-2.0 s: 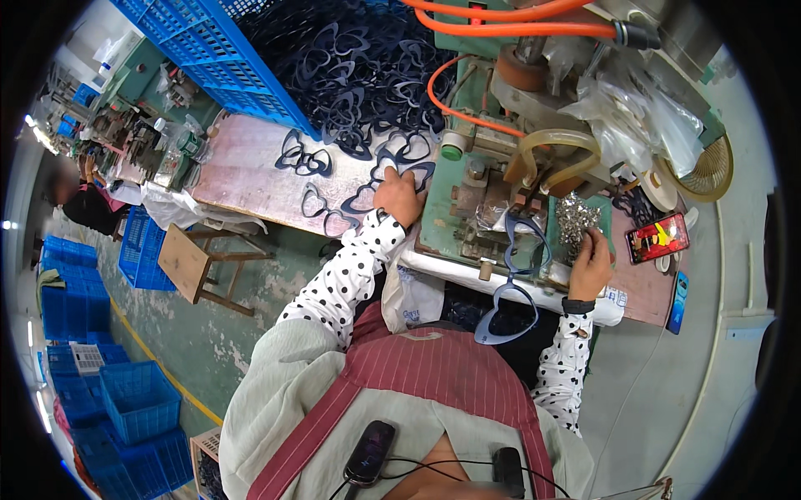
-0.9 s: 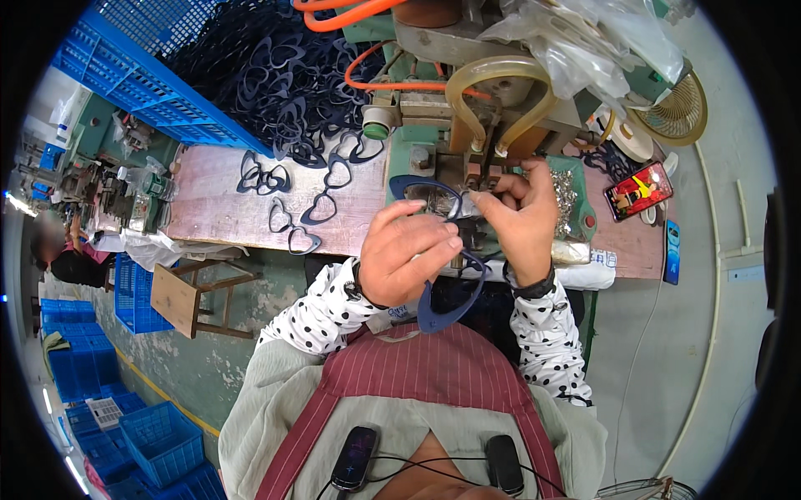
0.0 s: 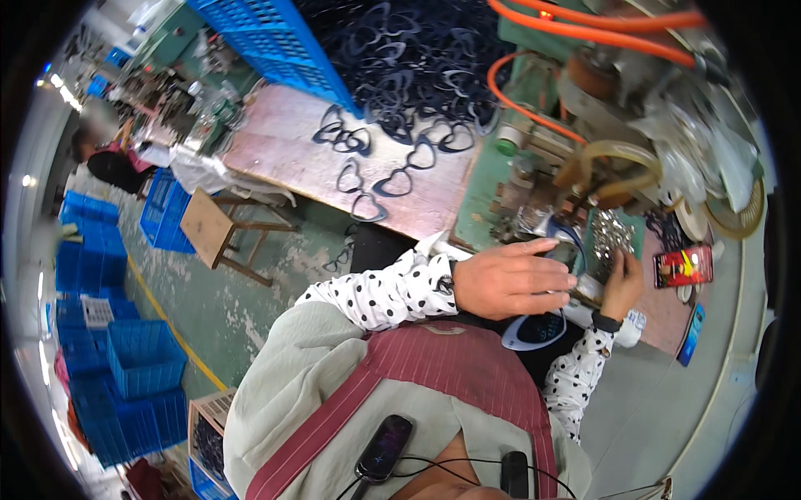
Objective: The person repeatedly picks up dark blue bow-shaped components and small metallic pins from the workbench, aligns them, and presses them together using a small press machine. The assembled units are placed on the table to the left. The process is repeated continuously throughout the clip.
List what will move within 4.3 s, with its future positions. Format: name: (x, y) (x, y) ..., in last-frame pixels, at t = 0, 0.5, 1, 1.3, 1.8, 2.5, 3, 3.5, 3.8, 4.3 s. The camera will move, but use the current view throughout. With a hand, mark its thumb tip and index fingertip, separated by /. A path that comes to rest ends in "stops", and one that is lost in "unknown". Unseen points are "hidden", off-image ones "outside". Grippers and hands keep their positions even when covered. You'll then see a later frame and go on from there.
dark blue heart-shaped glasses frame: (359, 191) (349, 177) (351, 162) (357, 139) (476, 196) (544, 286) stops
dark blue heart-shaped glasses frame: hidden hidden hidden hidden hidden hidden hidden hidden (400, 110) (430, 137)
left hand: (540, 302)/(560, 297) (369, 176)/(347, 169) (365, 169)/(355, 169) (359, 148)/(355, 149) (481, 183)/(488, 172) (536, 300)/(564, 291) (533, 302)/(558, 293) (401, 126)/(414, 113) (397, 119)/(408, 114) (441, 149)/(444, 141)
right hand: (620, 253)/(621, 250) (621, 249)/(623, 243) (597, 232)/(602, 221) (605, 241)/(612, 232) (565, 224)/(588, 204) (629, 245)/(645, 236) (603, 231)/(609, 222) (624, 232)/(628, 229) (622, 233)/(625, 228) (581, 235)/(584, 224)

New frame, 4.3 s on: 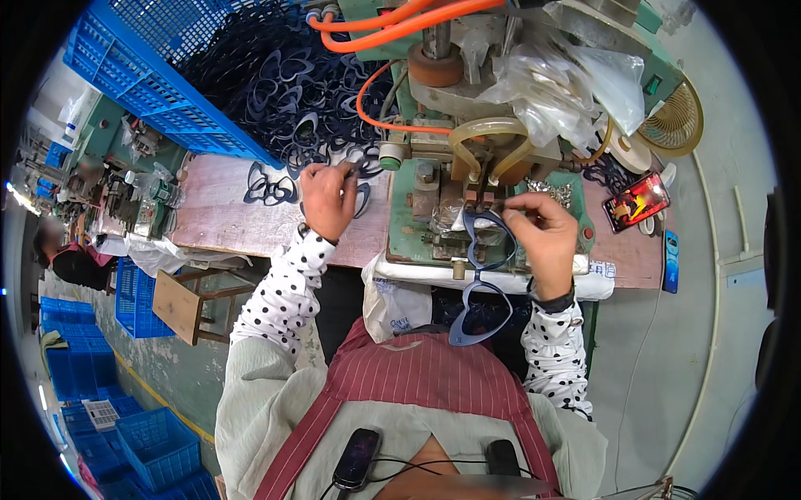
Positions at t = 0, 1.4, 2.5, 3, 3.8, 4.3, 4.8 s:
dark blue heart-shaped glasses frame: (340, 169) (482, 274) (482, 274) hidden hidden hidden hidden
dark blue heart-shaped glasses frame: hidden hidden (317, 190) (291, 165) (485, 274) stops
left hand: (353, 177)/(353, 169) (431, 248)/(448, 242) (316, 229)/(322, 215) (300, 173)/(306, 167) (485, 297)/(503, 275) (487, 297)/(504, 274) (369, 181)/(359, 176)
right hand: (508, 214)/(508, 203) (566, 218)/(568, 216) (536, 214)/(537, 202) (480, 208)/(502, 182) (568, 209)/(581, 198) (556, 220)/(560, 216) (569, 221)/(571, 218)

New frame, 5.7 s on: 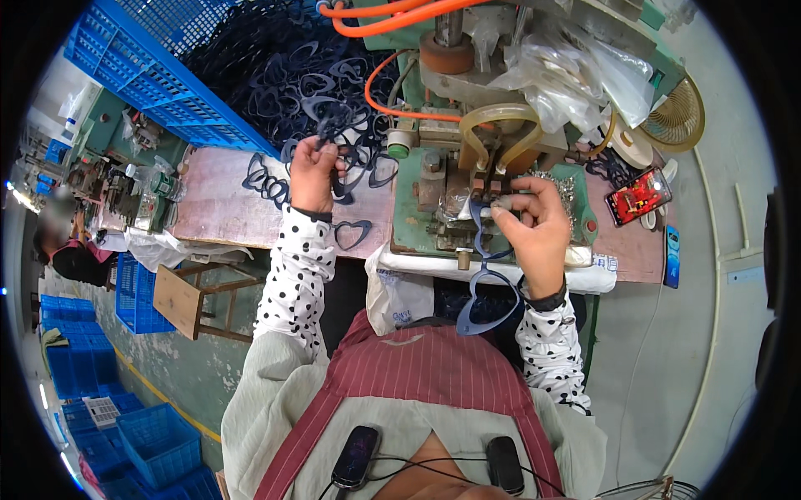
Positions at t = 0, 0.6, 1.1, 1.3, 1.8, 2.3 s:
dark blue heart-shaped glasses frame: (330, 144) (331, 156) (338, 239) (353, 280) (278, 274) (483, 269)
dark blue heart-shaped glasses frame: (340, 152) (351, 170) (375, 222) (368, 274) (366, 240) (350, 201)
left hand: (333, 145)/(325, 138) (342, 155)/(327, 133) (338, 237)/(348, 203) (342, 279)/(358, 242) (262, 250)/(287, 237) (482, 252)/(493, 250)
right hand: (497, 211)/(513, 185) (488, 197)/(517, 169) (411, 264)/(425, 225) (371, 299)/(363, 277) (398, 256)/(397, 237) (565, 219)/(566, 211)

